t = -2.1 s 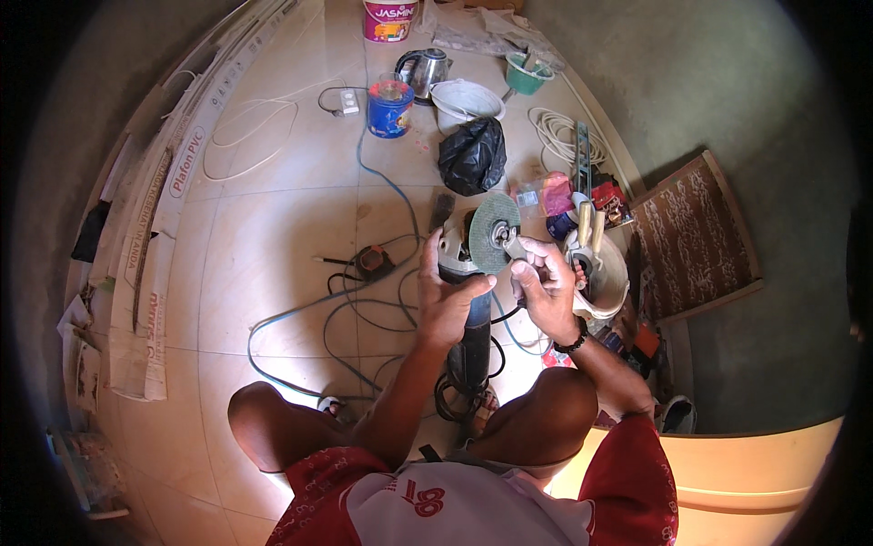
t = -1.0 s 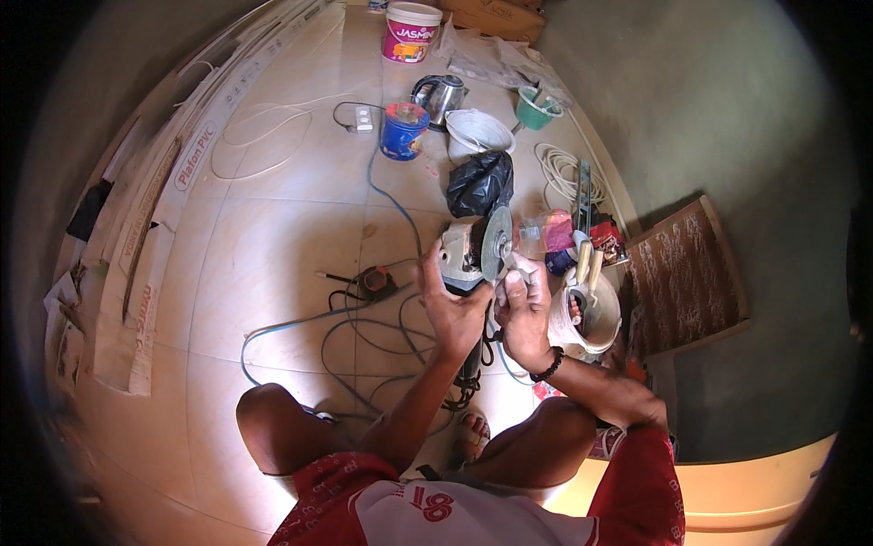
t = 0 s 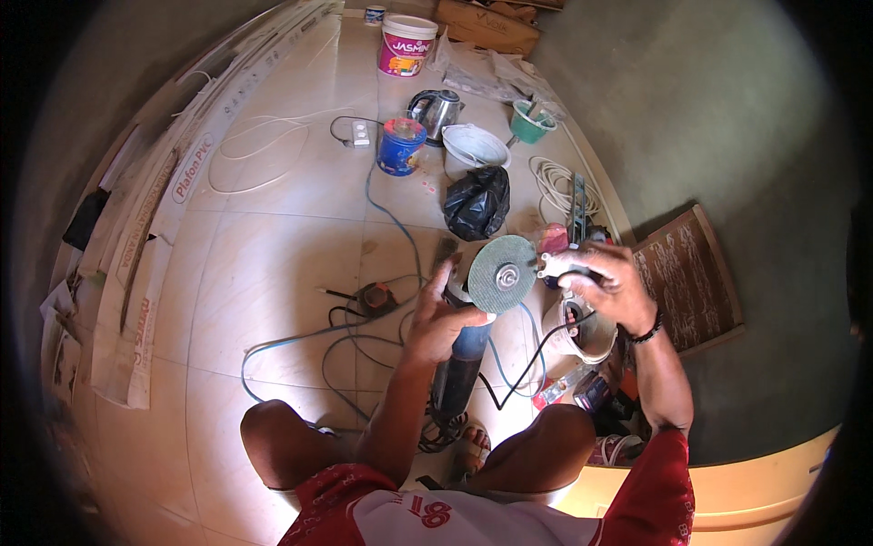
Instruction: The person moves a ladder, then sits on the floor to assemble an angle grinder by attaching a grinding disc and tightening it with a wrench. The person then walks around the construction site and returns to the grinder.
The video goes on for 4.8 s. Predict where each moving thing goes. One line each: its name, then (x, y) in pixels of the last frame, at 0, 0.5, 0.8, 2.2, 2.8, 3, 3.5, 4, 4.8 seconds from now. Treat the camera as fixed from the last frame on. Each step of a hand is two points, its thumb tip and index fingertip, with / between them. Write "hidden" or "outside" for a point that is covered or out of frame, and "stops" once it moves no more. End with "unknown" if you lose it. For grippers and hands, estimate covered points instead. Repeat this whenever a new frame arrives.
blue angle grinder with disc: (471, 325) (493, 352) (496, 360) (477, 311) (475, 314) (474, 315) (472, 319) (472, 324) (472, 327)
small metal grinder wrench: (557, 265) (562, 306) (565, 315) (529, 268) (505, 274) (502, 274) (497, 278) stops
black power cord with plug: (573, 280) (574, 321) hidden hidden hidden hidden hidden hidden hidden
left hand: (488, 313)/(475, 259) (514, 340)/(517, 283) (520, 349)/(523, 294) (500, 296)/(451, 245) (494, 296)/(443, 260) (489, 294)/(442, 263) (488, 296)/(442, 268) (488, 300)/(447, 275) (490, 300)/(453, 274)
right hand: (568, 284)/(561, 260) (594, 313)/(565, 304) (595, 315)/(565, 310) (525, 283)/(526, 286) (505, 284)/(507, 291) (500, 285)/(502, 294) (495, 288)/(495, 299) (497, 291)/(497, 306) (501, 289)/(499, 306)

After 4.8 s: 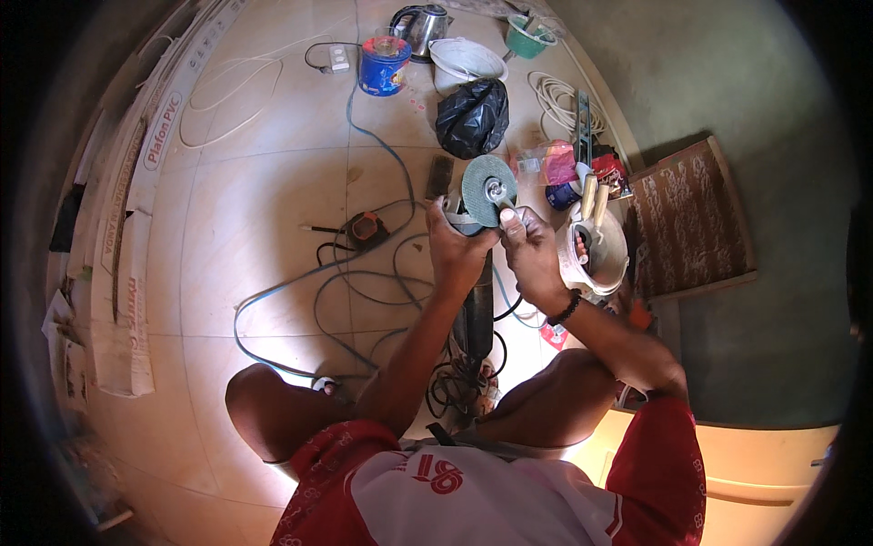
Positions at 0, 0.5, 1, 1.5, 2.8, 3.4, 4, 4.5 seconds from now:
blue angle grinder with disc: (473, 257) (410, 235) (207, 177) hidden (98, 193) (121, 240) (100, 237) (105, 232)
small metal grinder wrench: (506, 205) (566, 183) (644, 221) (673, 222) (519, 246) (714, 177) (513, 222) (501, 320)
black power cord with plug: hidden (561, 242) (626, 283) (643, 265) (532, 272) (530, 270) (529, 268) (538, 302)
left hand: (492, 226)/(449, 197) (414, 194)/(384, 175) (143, 160)/(164, 148) unknown
right hand: (506, 213)/(503, 233) (567, 193)/(563, 204) (640, 225)/(642, 224) (668, 219)/(670, 222) (514, 272)/(502, 266) (705, 179)/(703, 180) (501, 238)/(499, 231) (502, 326)/(499, 319)

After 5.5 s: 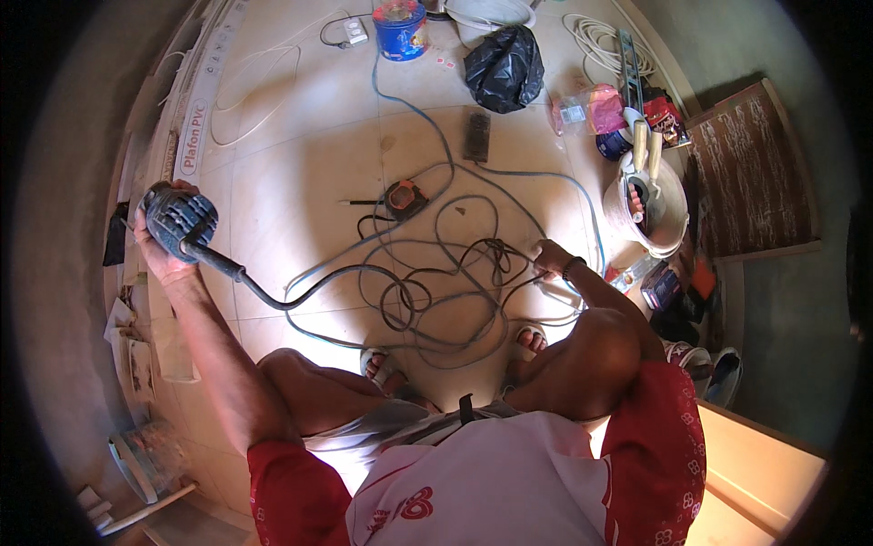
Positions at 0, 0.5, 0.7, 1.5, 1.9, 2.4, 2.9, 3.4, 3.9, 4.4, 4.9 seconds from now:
blue angle grinder with disc: (176, 221) (178, 221) (192, 223) (242, 204) (268, 204) (280, 205) (249, 234) (261, 237) (307, 202) stops
small metal grinder wrench: (540, 253) (563, 282) (563, 282) (553, 240) (545, 275) (545, 275) hidden hidden hidden hidden hidden
beige extension power strip: (477, 136) (477, 136) (477, 136) (477, 136) (477, 136) (477, 136) (473, 134) (480, 144) (559, 256) stops
black power cord with plug: (589, 273) (589, 278) (587, 277) (584, 273) (576, 275) (582, 229) (492, 161) (507, 167) (575, 288) (598, 261) (568, 245)
left hand: (138, 215)/(165, 183) (144, 209)/(177, 179) (160, 201)/(192, 172) (219, 169)/(255, 156) (252, 169)/(276, 169) (271, 164)/(292, 165) (235, 207)/(262, 205) (245, 201)/(270, 201) (291, 156)/(321, 158) (293, 152)/(320, 157) (299, 157)/(323, 158)
right hand: (532, 258)/(531, 249) (588, 196)/(585, 181) (562, 224)/(557, 216) (567, 254)/(566, 247) (565, 278)/(576, 269) (577, 237)/(580, 231) (467, 150)/(488, 134) (499, 150)/(496, 156) (584, 273)/(574, 272) (589, 272)/(588, 270) (572, 246)/(580, 248)

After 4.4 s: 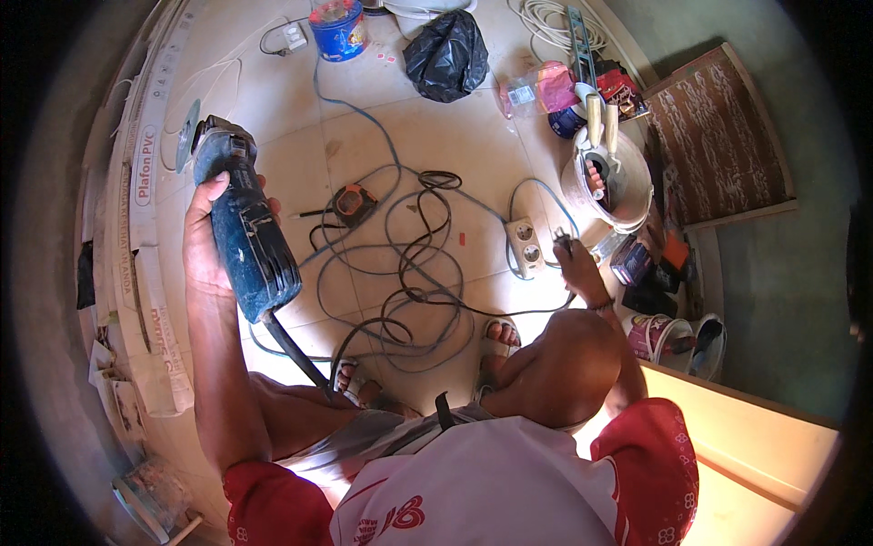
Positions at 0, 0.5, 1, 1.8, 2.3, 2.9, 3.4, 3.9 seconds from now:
blue angle grinder with disc: (243, 221) (247, 224) (258, 224) (268, 217) (269, 214) (282, 196) (285, 167) hidden
beige extension power strip: (525, 248) (525, 248) (526, 248) (526, 248) (533, 248) (529, 253) (538, 249) (788, 231)
black power cord with plug: (563, 243) (531, 230) (529, 229) (530, 230) (540, 232) (544, 242) (552, 244) (769, 227)
left hand: (222, 174)/(252, 173) (228, 178)/(255, 174) (238, 177)/(266, 178) (258, 177)/(275, 176) (260, 173)/(275, 174) (277, 157)/(286, 166) (279, 143)/(292, 152) unknown
right hand: (555, 256)/(554, 253) (535, 231)/(544, 231) (525, 225)/(534, 223) (524, 227)/(534, 226) (531, 227)/(542, 230) (541, 235)/(546, 229) (543, 236)/(552, 232) (774, 237)/(767, 226)

